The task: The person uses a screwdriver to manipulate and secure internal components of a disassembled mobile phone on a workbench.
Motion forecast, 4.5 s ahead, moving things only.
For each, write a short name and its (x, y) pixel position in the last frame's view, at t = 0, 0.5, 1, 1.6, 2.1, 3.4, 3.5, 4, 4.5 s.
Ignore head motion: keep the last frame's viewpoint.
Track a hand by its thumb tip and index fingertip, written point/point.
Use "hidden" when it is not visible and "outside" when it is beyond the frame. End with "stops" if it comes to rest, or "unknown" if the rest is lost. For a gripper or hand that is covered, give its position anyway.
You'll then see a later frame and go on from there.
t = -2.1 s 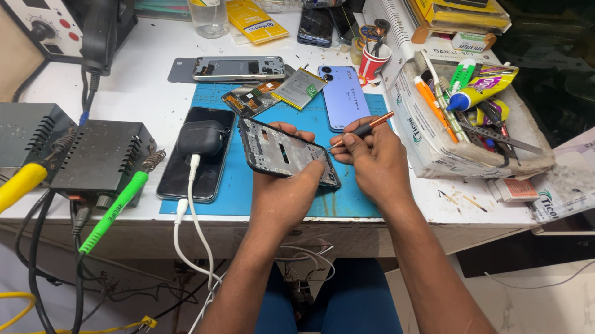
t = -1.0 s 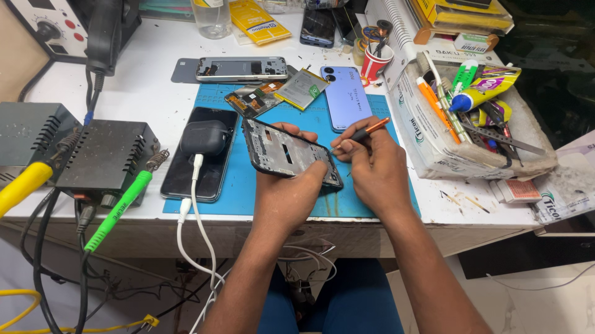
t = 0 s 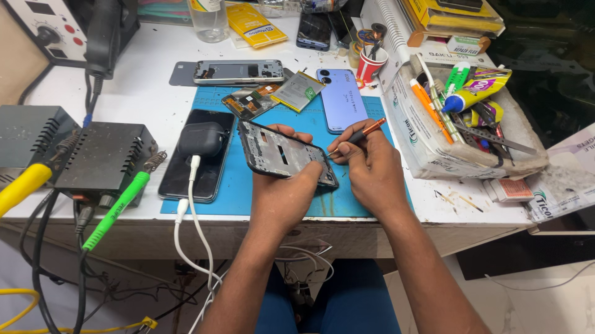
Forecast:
orange and black precision screwdriver: (356, 137) (353, 135) (351, 138) (375, 200) (368, 195) (366, 187) (368, 184) (377, 174) (369, 160)
left hand: (318, 163)/(293, 132) (316, 166)/(293, 134) (314, 166)/(292, 133) (317, 182)/(301, 143) (319, 178)/(305, 141) (313, 169)/(299, 138) (313, 167)/(299, 137) (308, 166)/(299, 135) (308, 169)/(299, 133)
right hand: (343, 141)/(341, 138) (343, 142)/(340, 138) (339, 141)/(335, 136) (357, 191)/(358, 185) (349, 182)/(351, 180) (348, 177)/(352, 177) (348, 177)/(349, 175) (359, 165)/(357, 161) (343, 163)/(344, 155)

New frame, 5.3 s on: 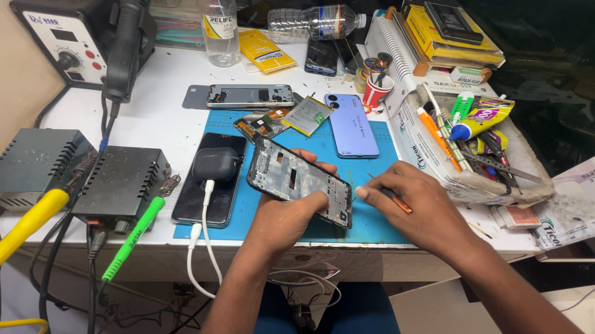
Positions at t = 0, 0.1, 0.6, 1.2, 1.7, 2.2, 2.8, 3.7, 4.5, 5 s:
black-edged phone chassis with metal plate: (301, 181) (301, 182) (301, 182) (310, 177) (320, 175) stops
orange and black precision screwdriver: (390, 194) (382, 187) (394, 186) (383, 203) (401, 218) (395, 221) (396, 225) (389, 217) (389, 216) (395, 219)
left hand: (323, 196)/(314, 158) (324, 197)/(313, 159) (325, 198)/(315, 158) (327, 172)/(319, 158) (327, 174)/(274, 122) (326, 168)/(272, 119) stops
right hand: (361, 196)/(369, 193) (350, 199)/(359, 186) (375, 180)/(382, 177) (362, 207)/(360, 201) (382, 211)/(380, 209) (376, 208)/(377, 208) (374, 211)/(376, 214) (372, 207)/(373, 205) (374, 204)/(374, 206) (376, 199)/(378, 207)

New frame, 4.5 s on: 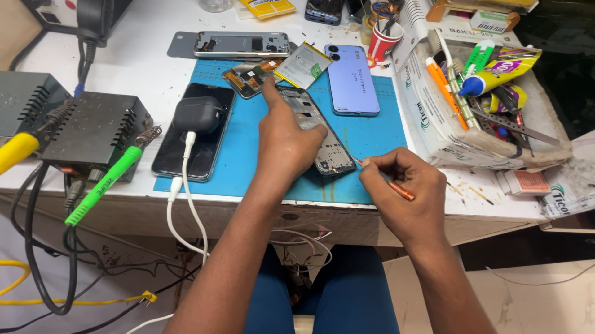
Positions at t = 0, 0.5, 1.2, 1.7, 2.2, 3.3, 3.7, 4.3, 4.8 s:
orange and black precision screwdriver: (385, 180) (390, 183) (383, 184) (381, 181) (385, 184) (405, 164) (395, 166) stops
right hand: (369, 167)/(370, 169) (371, 161)/(373, 170) (366, 165)/(372, 172) (364, 163)/(369, 171) (368, 166)/(372, 172) (386, 164)/(383, 155) (375, 169)/(378, 161) (375, 166)/(378, 159) (378, 160)/(378, 156)

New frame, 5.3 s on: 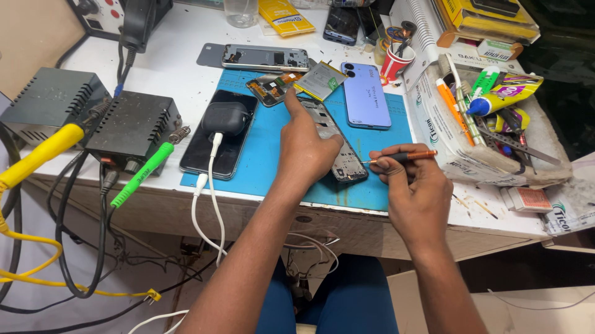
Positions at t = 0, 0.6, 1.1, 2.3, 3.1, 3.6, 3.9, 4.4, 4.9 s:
orange and black precision screwdriver: (400, 158) (407, 159) (404, 155) (399, 155) (398, 171) (384, 183) stops
right hand: (384, 155)/(384, 154) (391, 156)/(391, 157) (390, 155)/(388, 155) (388, 155)/(386, 153) (379, 168)/(384, 159) (370, 172)/(374, 169) (371, 174)/(377, 173) stops

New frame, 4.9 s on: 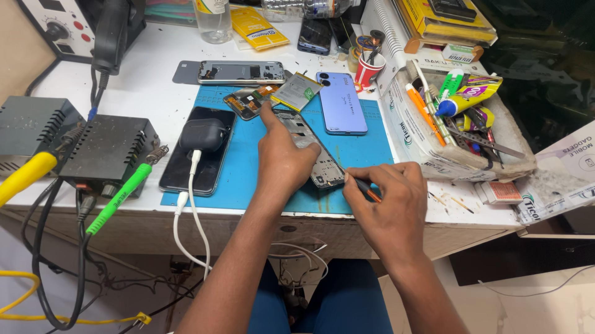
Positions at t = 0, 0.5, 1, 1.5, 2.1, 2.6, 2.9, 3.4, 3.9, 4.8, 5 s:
orange and black precision screwdriver: (363, 186) (367, 186) (362, 180) (364, 179) (384, 145) (373, 152) (364, 149) (362, 148) (369, 150) (362, 171) (361, 175)
right hand: (348, 181)/(351, 175) (351, 182)/(355, 175) (345, 174)/(351, 172) (348, 175)/(354, 170) (368, 150)/(369, 138) (358, 156)/(360, 152) (352, 153)/(350, 150) (353, 153)/(350, 149) (356, 152)/(354, 149) (347, 168)/(353, 167) (347, 171)/(353, 171)

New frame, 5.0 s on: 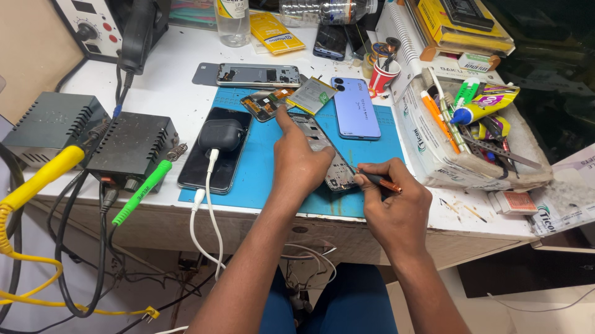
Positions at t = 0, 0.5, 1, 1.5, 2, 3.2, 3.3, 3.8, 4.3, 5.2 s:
orange and black precision screwdriver: (376, 180) (378, 183) (373, 183) (378, 187) (378, 181) (374, 173) (379, 178) (372, 184) (374, 182) (377, 165)
left hand: (328, 149)/(280, 106) (328, 148)/(278, 106) (327, 149)/(277, 106) (328, 149)/(279, 106) (328, 148)/(279, 105) (329, 149)/(279, 106) (330, 148)/(279, 103) (327, 149)/(278, 106) (328, 149)/(278, 105) (329, 143)/(287, 90)
right hand: (361, 176)/(367, 176) (363, 177)/(367, 175) (357, 177)/(364, 175) (362, 178)/(372, 179) (360, 174)/(371, 174) (356, 166)/(367, 168) (358, 170)/(371, 170) (356, 179)/(365, 174) (359, 179)/(368, 176) (353, 161)/(358, 155)

